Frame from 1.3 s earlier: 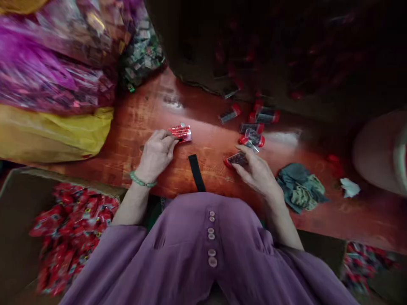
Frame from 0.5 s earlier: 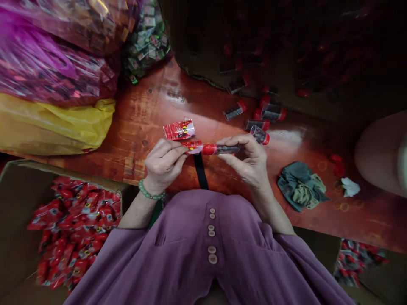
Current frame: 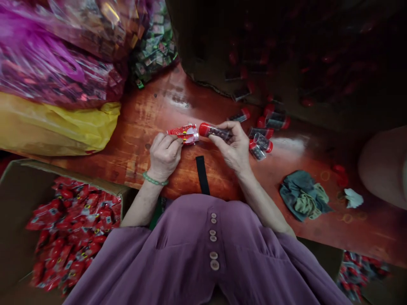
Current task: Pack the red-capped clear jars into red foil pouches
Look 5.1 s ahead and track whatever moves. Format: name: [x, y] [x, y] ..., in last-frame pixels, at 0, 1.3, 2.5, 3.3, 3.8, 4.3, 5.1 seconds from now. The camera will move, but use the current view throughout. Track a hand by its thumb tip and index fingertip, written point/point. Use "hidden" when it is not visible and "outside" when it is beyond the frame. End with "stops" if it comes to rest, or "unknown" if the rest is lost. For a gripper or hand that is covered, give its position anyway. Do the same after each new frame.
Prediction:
red-capped clear jar: [215, 132] [213, 163] [217, 161] [215, 160] [200, 164] hidden hidden
red foil pouch: [184, 133] [194, 163] [199, 161] [197, 153] [198, 164] hidden hidden
red foil pouch: hidden [181, 137] [181, 137] [181, 137] [181, 137] [181, 137] [186, 129]
left hand: [182, 142]/[185, 143] [195, 163]/[194, 164] [201, 164]/[202, 148] [203, 157]/[203, 155] [206, 169]/[208, 167] [93, 202]/[73, 193] [187, 140]/[189, 139]
right hand: [210, 136]/[217, 130] [214, 168]/[213, 163] [215, 167]/[215, 157] [213, 166]/[212, 152] [206, 178]/[207, 165] [190, 145]/[185, 139] [240, 128]/[226, 117]

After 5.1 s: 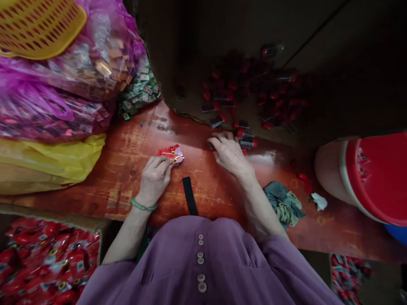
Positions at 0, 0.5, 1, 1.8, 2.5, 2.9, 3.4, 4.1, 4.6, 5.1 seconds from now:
red-capped clear jar: [216, 142] [215, 145] [206, 177] [199, 186] [198, 181] [190, 181] [184, 178] hidden hidden hidden
red foil pouch: [170, 154] [170, 156] [177, 177] [186, 188] [183, 176] [180, 175] [180, 177] hidden hidden hidden
left hand: [171, 163]/[174, 162] [170, 160]/[173, 161] [184, 180]/[181, 180] [192, 192]/[192, 189] [194, 181]/[193, 183] [188, 179]/[189, 177] [190, 182]/[193, 185] [110, 202]/[98, 184] [168, 167]/[176, 161] [171, 165]/[173, 162]
right hand: [218, 149]/[206, 141] [212, 148]/[205, 143] [209, 181]/[217, 170] [200, 189]/[203, 180] [194, 182]/[194, 173] [199, 186]/[198, 178] [186, 190]/[191, 176] [183, 160]/[174, 154] [180, 164]/[174, 162] [216, 123]/[206, 117]

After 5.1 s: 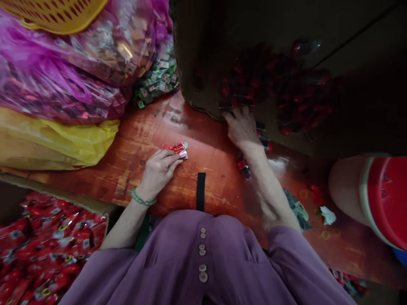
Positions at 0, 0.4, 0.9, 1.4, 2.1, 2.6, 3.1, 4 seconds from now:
red-capped clear jar: [235, 119] [273, 130] [241, 161] [220, 173] [213, 189] [208, 186] [202, 181] [197, 175]
red foil pouch: [176, 150] [176, 151] [178, 152] [189, 173] [195, 188] [195, 189] [183, 177] [182, 165]
left hand: [182, 160]/[183, 157] [178, 156]/[177, 159] [179, 157]/[181, 159] [193, 176]/[193, 175] [204, 192]/[205, 187] [204, 188]/[204, 183] [194, 182]/[193, 179] [190, 173]/[192, 172]
right hand: [232, 122]/[222, 114] [271, 133]/[284, 128] [238, 168]/[242, 157] [220, 181]/[222, 170] [214, 192]/[205, 187] [208, 191]/[201, 186] [203, 187]/[200, 176] [194, 181]/[196, 169]

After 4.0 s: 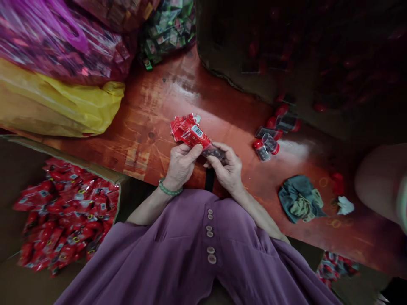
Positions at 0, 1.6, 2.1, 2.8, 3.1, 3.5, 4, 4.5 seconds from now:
red-capped clear jar: [261, 150] [261, 150] [262, 147] [236, 145] [232, 149] [202, 130] [224, 166] [218, 165]
red foil pouch: [182, 125] [182, 125] [188, 127] [185, 124] [186, 124] [184, 123] [194, 147] [202, 163]
right hand: [207, 156]/[210, 144] [251, 157]/[249, 153] [254, 152]/[258, 142] [237, 145]/[233, 135] [224, 148]/[224, 135] [196, 129]/[192, 117] [220, 157]/[212, 144] [212, 159]/[207, 156]

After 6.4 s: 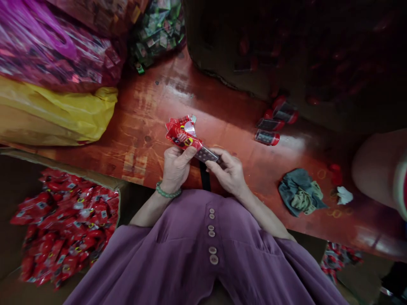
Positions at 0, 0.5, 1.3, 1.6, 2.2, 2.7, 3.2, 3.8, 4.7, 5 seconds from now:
red-capped clear jar: [204, 152] [208, 153] [95, 191] hidden hidden hidden hidden hidden hidden hidden
red foil pouch: [186, 140] [187, 143] [88, 193] hidden hidden hidden hidden hidden hidden hidden
red-capped clear jar: [245, 64] [245, 64] [245, 64] [245, 64] [245, 64] [246, 73] [240, 108] [242, 142] [232, 150] [224, 151]
red foil pouch: [181, 126] [181, 126] [181, 126] [181, 126] [185, 129] [185, 126] [186, 128] [201, 152] [203, 156] [200, 155]
left hand: [197, 146]/[197, 145] [204, 150]/[209, 142] [113, 195]/[113, 190] [91, 195]/[37, 183] [180, 138]/[185, 135] [185, 132]/[188, 134] [184, 130]/[183, 136] [204, 152]/[202, 151] [207, 158]/[202, 157] [208, 158]/[203, 157]
right hand: [206, 161]/[203, 152] [206, 161]/[205, 153] [185, 167]/[186, 157] [192, 140]/[183, 132] [201, 115]/[201, 110] [229, 77]/[233, 68] [231, 102]/[227, 103] [233, 133]/[235, 129] [238, 150]/[234, 143] [233, 150]/[229, 143]

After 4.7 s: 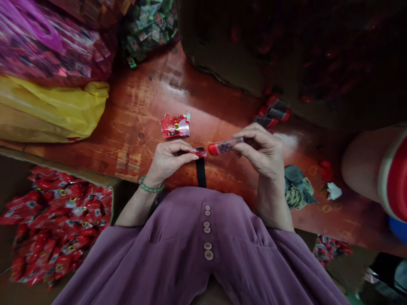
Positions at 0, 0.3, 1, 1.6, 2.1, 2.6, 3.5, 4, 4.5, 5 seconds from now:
red-capped clear jar: [225, 147] [216, 148] [211, 157] [207, 153] [208, 154] [208, 155] [204, 176] [166, 185] hidden hidden
red foil pouch: [196, 153] [193, 152] [195, 159] [187, 152] [188, 145] [198, 143] [189, 166] [154, 180] hidden hidden
left hand: [200, 155]/[196, 154] [201, 155]/[196, 154] [204, 160]/[203, 157] [191, 150]/[195, 137] [202, 149]/[201, 150] [213, 157]/[210, 155] [205, 174]/[201, 170] [173, 186]/[172, 179] unknown
right hand: [230, 146]/[226, 140] [225, 146]/[221, 140] [212, 154]/[212, 153] [215, 148]/[216, 147] [209, 157]/[211, 151] [216, 163]/[217, 159] [208, 186]/[209, 171] [169, 205]/[179, 182] [255, 142]/[258, 130] [255, 142]/[256, 123]

